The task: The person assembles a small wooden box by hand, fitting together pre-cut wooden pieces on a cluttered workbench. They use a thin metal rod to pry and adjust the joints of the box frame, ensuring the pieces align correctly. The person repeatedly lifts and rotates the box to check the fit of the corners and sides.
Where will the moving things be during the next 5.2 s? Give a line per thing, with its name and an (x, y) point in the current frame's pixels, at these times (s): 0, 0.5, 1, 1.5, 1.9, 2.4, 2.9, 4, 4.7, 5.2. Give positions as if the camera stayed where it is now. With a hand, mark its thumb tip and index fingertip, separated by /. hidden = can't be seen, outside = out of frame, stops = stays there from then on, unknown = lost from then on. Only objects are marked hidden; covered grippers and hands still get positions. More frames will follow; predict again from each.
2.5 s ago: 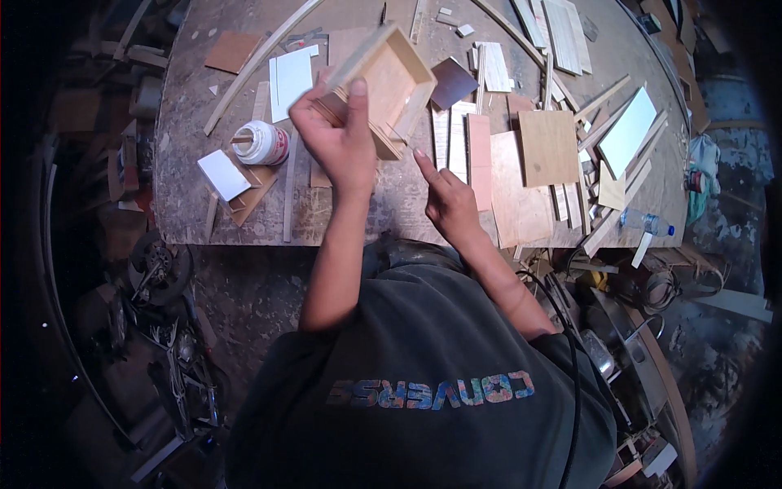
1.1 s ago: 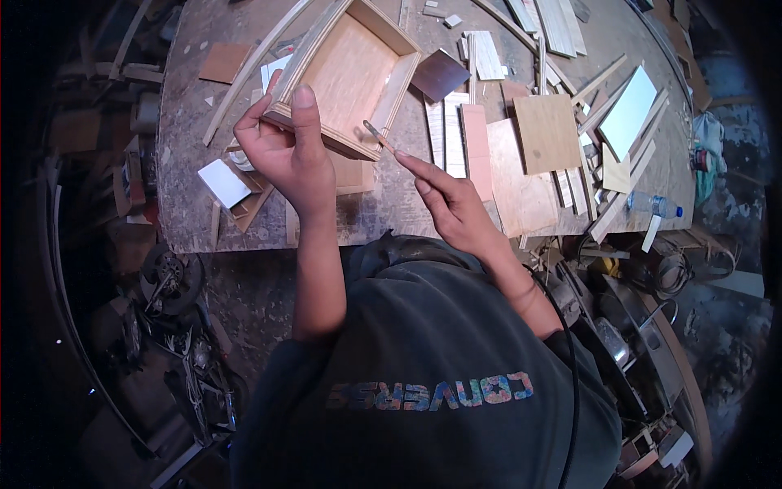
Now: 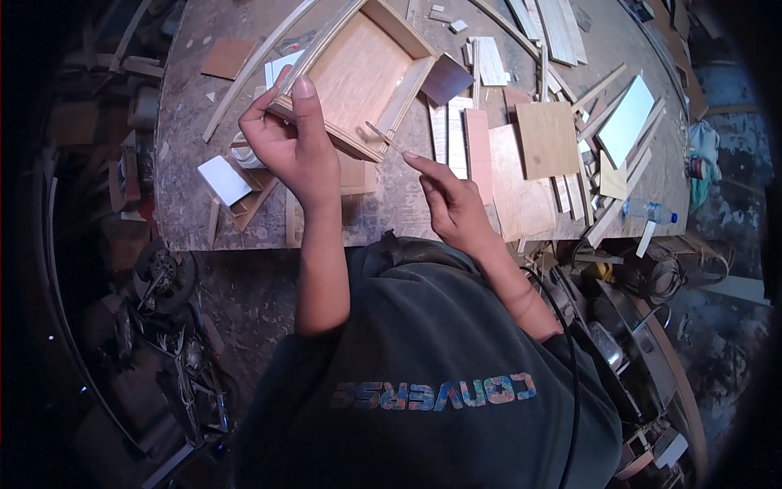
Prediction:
small open wooden box: (357, 76) (321, 69) (382, 86) (394, 113) (411, 129) (316, 88) (381, 94) (400, 101) (384, 102) (370, 96)
thin metal file with black handle: (396, 147) (451, 172) (405, 154) (419, 169) (432, 188) (483, 205) (418, 129) (456, 164) (451, 171) (436, 188)
left hand: (303, 82)/(277, 85) (259, 83)/(242, 95) (330, 90)/(305, 90) (364, 104)/(340, 106) (383, 119)/(359, 120) (265, 97)/(247, 107) (353, 122)/(320, 125) (402, 153)/(385, 110) (391, 169)/(350, 121) (382, 177)/(335, 125)
right hand: (425, 185)/(408, 155) (460, 192)/(451, 170) (433, 189)/(419, 159) (441, 193)/(427, 174) (453, 209)/(441, 190) (484, 226)/(483, 220) (400, 150)/(404, 161) (430, 156)/(438, 176) (461, 194)/(456, 185) (453, 198)/(446, 190)

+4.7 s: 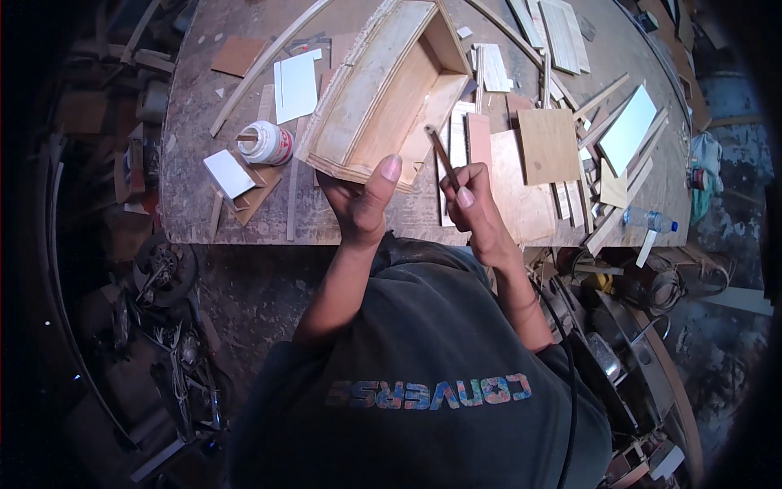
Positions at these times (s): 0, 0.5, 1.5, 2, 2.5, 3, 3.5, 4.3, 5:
small open wooden box: (385, 98) (371, 92) (394, 151) (345, 133) (382, 142) (399, 169) (396, 159) (398, 147) (402, 147)
thin metal file with black handle: (448, 169) (434, 185) (442, 199) (484, 210) (463, 157) (449, 178) (446, 169) (439, 160) (433, 184)
left hand: (389, 161)/(352, 116) (379, 168)/(338, 119) (385, 160)/(390, 150) (323, 148)/(330, 136) (342, 131)/(349, 129) (386, 148)/(354, 135) (392, 145)/(380, 123) (378, 138)/(376, 145) (384, 160)/(368, 144)
right hand: (457, 192)/(453, 183) (450, 194)/(443, 187) (450, 206)/(444, 199) (489, 217)/(487, 213) (462, 163)/(468, 146) (428, 165)/(435, 180) (419, 164)/(426, 181) (421, 163)/(439, 159) (448, 207)/(447, 206)

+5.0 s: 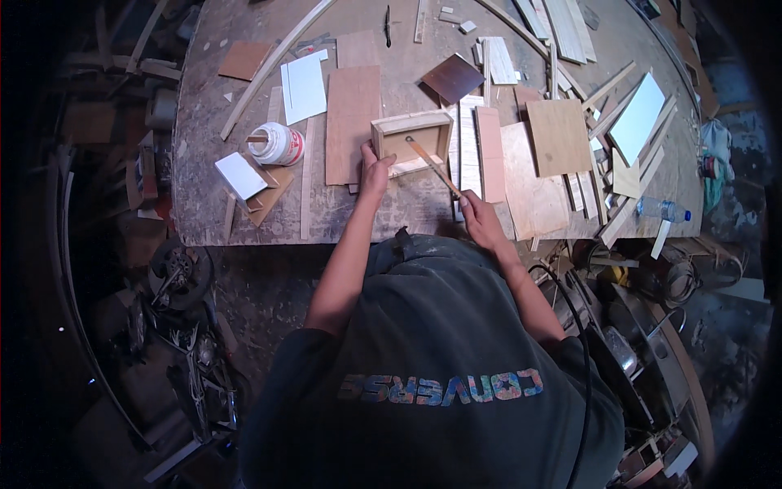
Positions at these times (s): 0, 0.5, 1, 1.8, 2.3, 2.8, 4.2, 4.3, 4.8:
small open wooden box: (412, 143) (396, 127) (401, 115) (405, 108) (394, 112) stops
thin metal file with black handle: (445, 178) (445, 187) (450, 176) (430, 153) (423, 160) (432, 159) (433, 151) (429, 150) (424, 152)
left hand: (394, 156)/(378, 141) (413, 147)/(372, 140) (406, 102)/(379, 96) (407, 91)/(382, 97) (380, 94)/(366, 103) (388, 90)/(369, 101) (375, 100)/(362, 109) (376, 103)/(362, 111) (381, 105)/(366, 113)
right hand: (461, 201)/(460, 200) (459, 216)/(453, 192) (465, 198)/(457, 181) (441, 187)/(431, 164) (439, 190)/(429, 167) (451, 203)/(441, 163) (452, 183)/(433, 151) (450, 181)/(429, 150) (444, 185)/(426, 150)

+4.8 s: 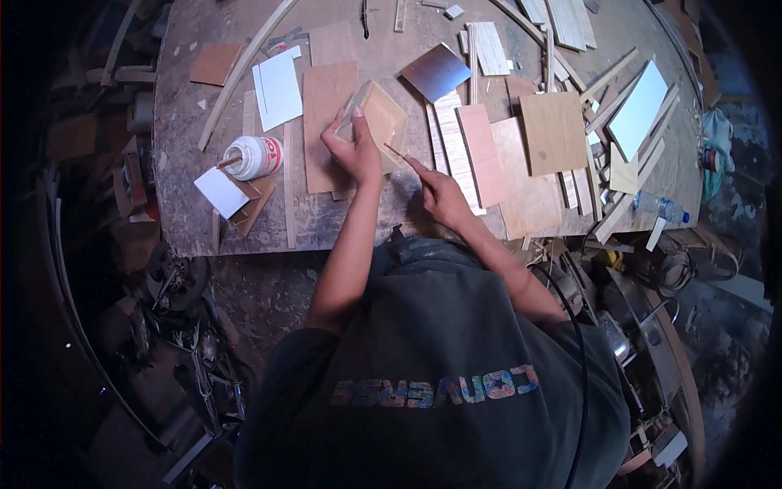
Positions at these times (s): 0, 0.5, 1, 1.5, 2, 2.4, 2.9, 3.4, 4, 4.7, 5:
small open wooden box: (374, 120) (381, 118) (350, 109) (392, 112) (412, 122) (417, 142) (417, 180) (413, 204) (407, 200) (408, 209) (407, 197)
thin metal file with black handle: (407, 160) (419, 163) (452, 171) (468, 183) (468, 183) (468, 183) (468, 183) (468, 183) (468, 183) (468, 183) (460, 159)
left hand: (357, 111)/(343, 119) (382, 107)/(354, 116) (310, 93)/(313, 102) (352, 116)/(339, 113) (369, 123)/(357, 117) (343, 110)/(374, 108) (375, 143)/(390, 147) (402, 141)/(404, 155) (411, 126)/(410, 141) (411, 128)/(409, 144) (405, 124)/(410, 141)
right hand: (430, 190)/(409, 155) (434, 193)/(419, 156) (454, 197)/(448, 163) (425, 166)/(418, 178) (425, 169)/(423, 185) (436, 184)/(459, 155) (433, 188)/(446, 172) (414, 178)/(413, 182) (417, 166)/(416, 173) (419, 177)/(426, 177) (445, 169)/(449, 165)

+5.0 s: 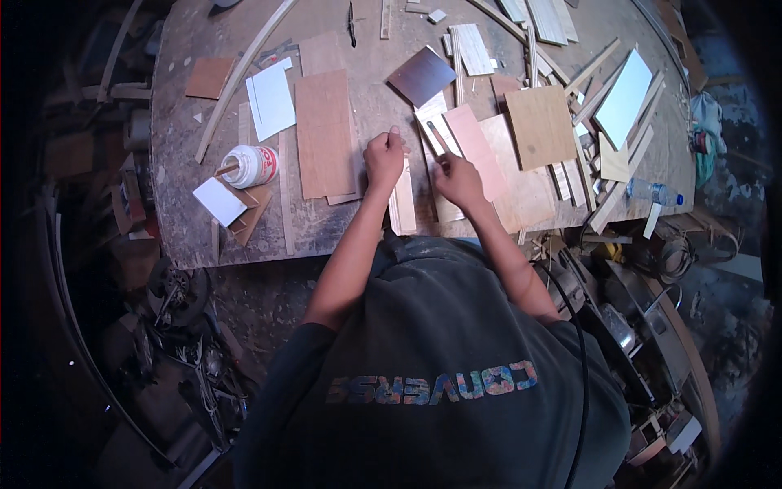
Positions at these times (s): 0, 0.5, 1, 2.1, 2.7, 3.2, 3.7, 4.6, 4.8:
thin metal file with black handle: (447, 152) (443, 174) (431, 188) (423, 181) (425, 181) (442, 180) (488, 151) hidden hidden
left hand: (395, 127)/(401, 143) (383, 121)/(402, 137) (374, 119)/(402, 136) (367, 120)/(398, 134) (366, 121)/(396, 141) (371, 119)/(400, 135) (368, 118)/(394, 135) (373, 122)/(396, 142) (375, 124)/(398, 145)
right hand: (437, 169)/(441, 165) (448, 174)/(453, 168) (439, 185)/(440, 180) (442, 198)/(424, 171) (444, 203)/(426, 175) (445, 185)/(434, 168) (483, 151)/(483, 137) (464, 105)/(472, 94) (452, 91)/(467, 77)

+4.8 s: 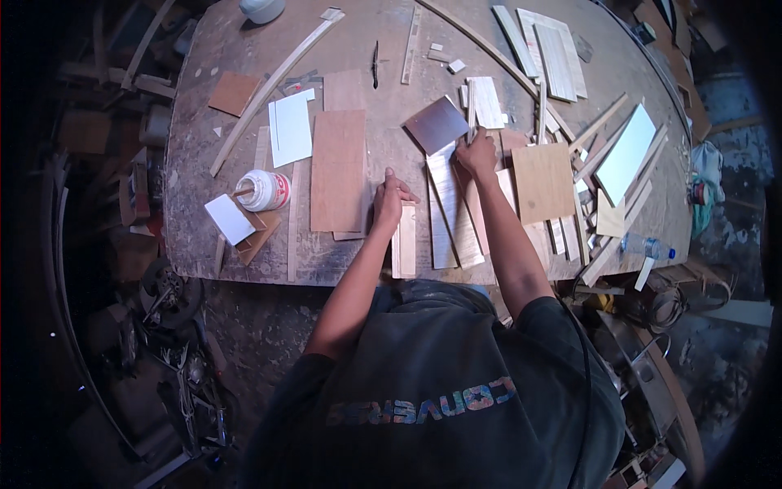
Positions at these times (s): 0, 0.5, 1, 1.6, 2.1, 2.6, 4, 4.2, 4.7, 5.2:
dark brown square board: (436, 125) (429, 125) (440, 192) (435, 208) (436, 207) (431, 210) (430, 209) (429, 210) (481, 210) (511, 205)
right hand: (462, 142)/(478, 129) (438, 130)/(459, 117) (458, 182)/(466, 177) (435, 214)/(437, 202) (438, 222)/(437, 207) (435, 231)/(431, 219) (435, 233)/(434, 224) (434, 234)/(428, 216) (474, 216)/(481, 212) (514, 207)/(523, 201)

